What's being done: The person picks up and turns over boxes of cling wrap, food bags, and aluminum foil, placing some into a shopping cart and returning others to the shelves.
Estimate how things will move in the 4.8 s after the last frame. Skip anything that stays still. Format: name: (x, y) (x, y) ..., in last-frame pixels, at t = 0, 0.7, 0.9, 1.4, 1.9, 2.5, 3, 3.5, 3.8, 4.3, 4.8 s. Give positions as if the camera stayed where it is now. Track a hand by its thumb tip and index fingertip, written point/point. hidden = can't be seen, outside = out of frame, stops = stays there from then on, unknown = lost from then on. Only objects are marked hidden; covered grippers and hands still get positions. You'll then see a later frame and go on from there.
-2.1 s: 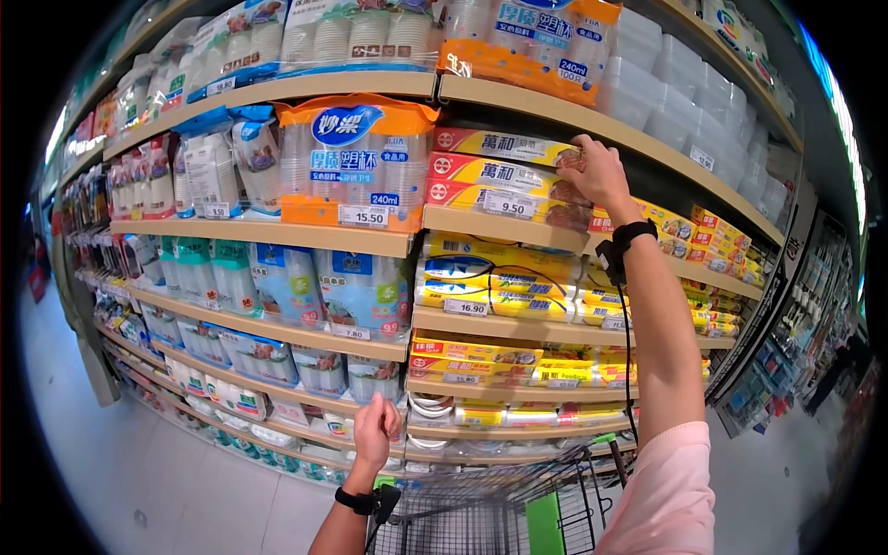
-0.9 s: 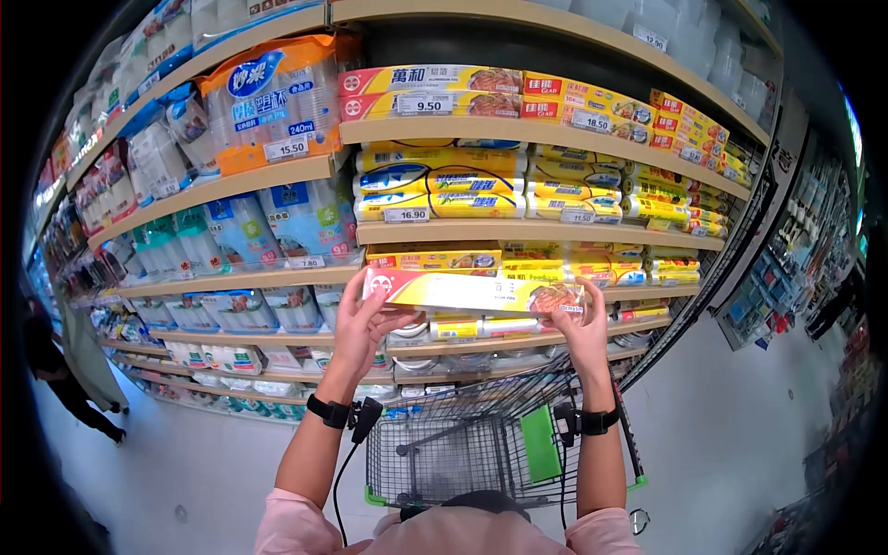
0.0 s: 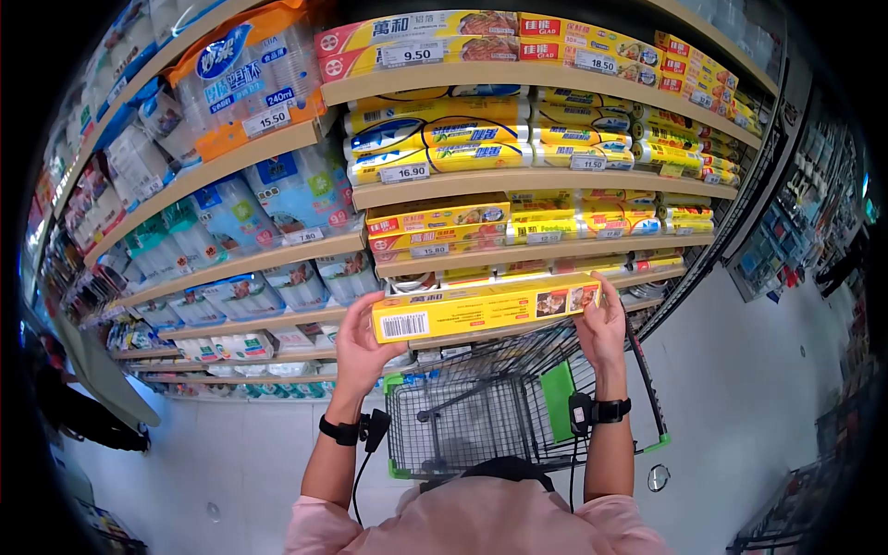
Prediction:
yellow and red aluminum foil box: (488, 308) (472, 303) (469, 310) (459, 297) (451, 337) (478, 410) (435, 384) (508, 377) (528, 360) stops
left hand: (408, 344)/(382, 292) (383, 316)/(371, 291) (364, 291)/(376, 310) (373, 297)/(384, 303) (388, 360)/(379, 321) (365, 419)/(367, 414) (345, 414)/(346, 411) (371, 396)/(373, 393) (403, 396)/(403, 393) (452, 378)/(452, 377) (428, 344)/(433, 349)
right hand: (588, 303)/(593, 273) (582, 305)/(578, 279) (564, 301)/(556, 285) (548, 297)/(533, 305) (528, 339)/(514, 341) (488, 399)/(505, 388) (430, 385)/(437, 371) (501, 377)/(513, 369) (526, 356)/(539, 351) (539, 347)/(543, 341) (548, 286)/(555, 291)

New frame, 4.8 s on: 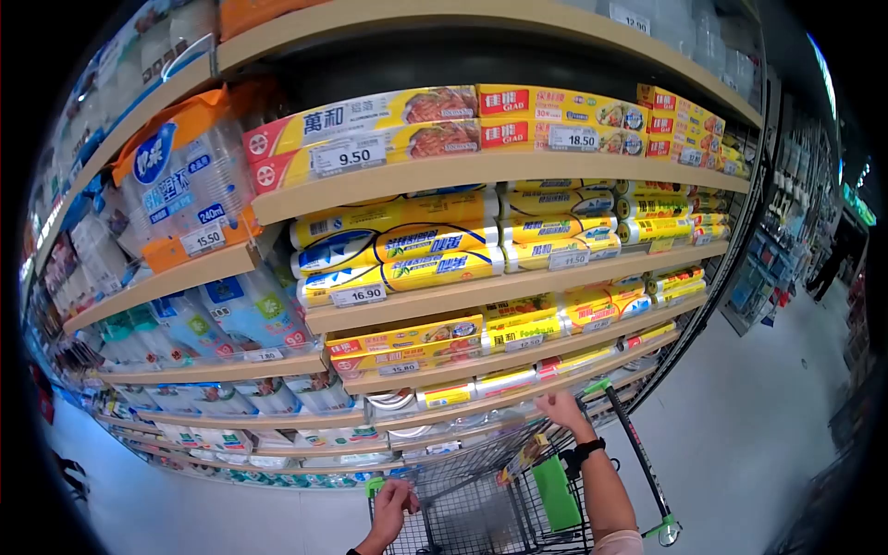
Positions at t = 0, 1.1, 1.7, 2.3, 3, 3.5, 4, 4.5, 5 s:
yellow and red aluminum foil box: (361, 114) (361, 114) (354, 89) (344, 299) (415, 486) (489, 458) (499, 476) (479, 460) (501, 462)
left hand: (404, 486)/(410, 489) (336, 513)/(328, 499) (320, 511)/(318, 499) (285, 487)/(286, 471) (355, 514)/(342, 480) (435, 521)/(404, 475) (453, 541)/(411, 514) (356, 488)/(364, 474) (378, 494)/(405, 488)
right hand: (537, 402)/(544, 405) (370, 130)/(370, 94) (372, 103)/(355, 67) (374, 326)/(343, 282) (461, 492)/(457, 467) (553, 450)/(567, 417) (575, 449)/(581, 411) (582, 459)/(581, 419) (604, 443)/(597, 417)

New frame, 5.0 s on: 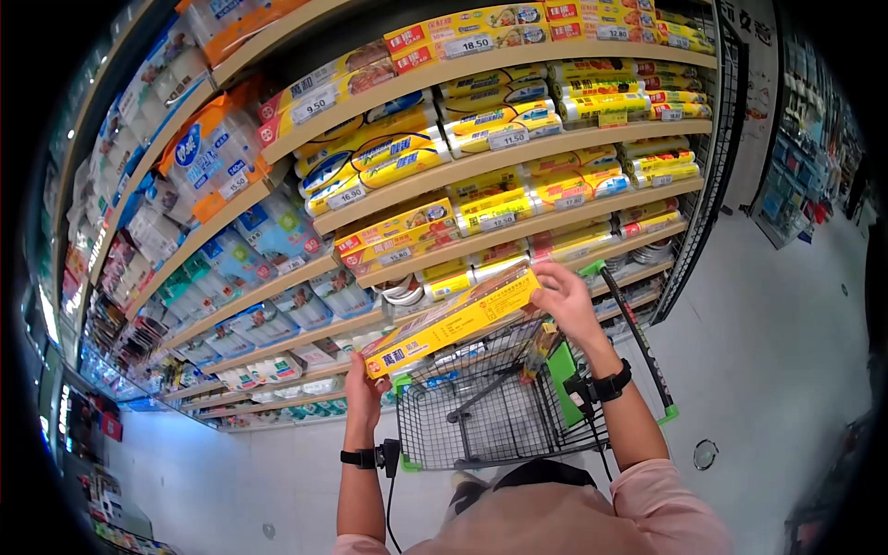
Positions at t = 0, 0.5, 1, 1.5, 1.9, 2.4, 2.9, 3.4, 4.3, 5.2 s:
yellow and red aluminum foil box: (452, 323) (463, 325) (456, 321) (484, 336) (533, 368) (544, 380) (540, 372) (540, 355) (535, 365) (535, 365)
left hand: (349, 351)/(377, 351) (365, 352)/(390, 358) (387, 360)/(375, 341) (400, 354)/(420, 370) (444, 404)/(452, 408) (411, 426)/(418, 429) (403, 438)/(411, 443) (411, 431)/(419, 432) (352, 396)/(362, 397) (312, 390)/(318, 388)
right hand: (531, 295)/(528, 273) (536, 309)/(537, 264) (545, 315)/(545, 274) (562, 329)/(562, 298) (564, 348)/(573, 346) (546, 372)/(556, 369) (543, 363)/(548, 355) (545, 346)/(556, 346) (531, 322)/(532, 325) (281, 92)/(292, 73)

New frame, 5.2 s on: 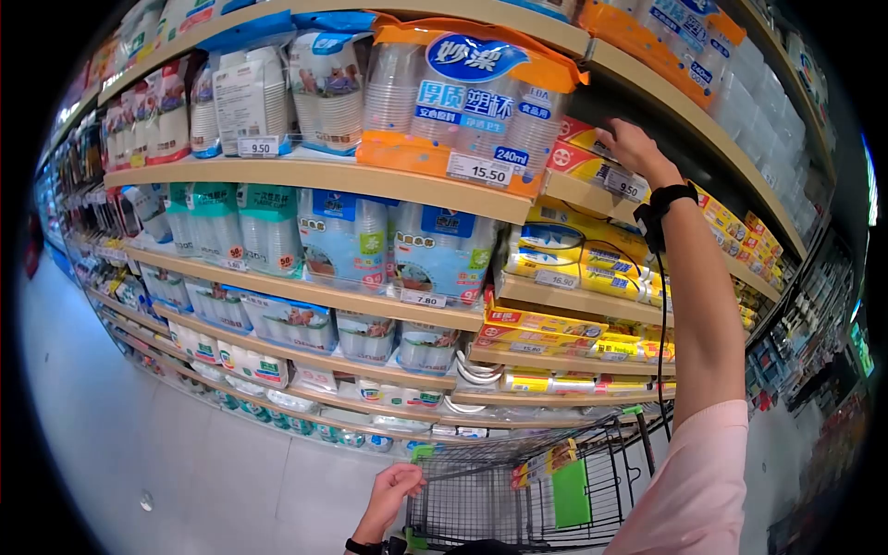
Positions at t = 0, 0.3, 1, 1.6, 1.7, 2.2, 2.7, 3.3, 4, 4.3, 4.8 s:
yellow and red aluminum foil box: (610, 148) (610, 145) (631, 121) (603, 349) (598, 393) (580, 456) (605, 441) (610, 483) (502, 509) (482, 530) (542, 514)
left hand: (416, 474)/(421, 471) (401, 474)/(407, 471) (414, 482)/(419, 478) (512, 483)/(481, 436) (546, 485)/(506, 432) (543, 483)/(535, 466) (586, 484)/(560, 453) (665, 522)/(688, 494) (440, 538)/(421, 519) (430, 554)/(410, 527) outside/(462, 552)
right hand: (598, 131)/(606, 119) (592, 147)/(593, 125) (630, 133)/(632, 96) (610, 368)/(588, 354) (599, 416)/(578, 405) (632, 455)/(640, 423) (655, 437)/(655, 413) (633, 440)/(619, 435) (578, 494)/(568, 482) (550, 509)/(541, 511) (560, 516)/(573, 516)

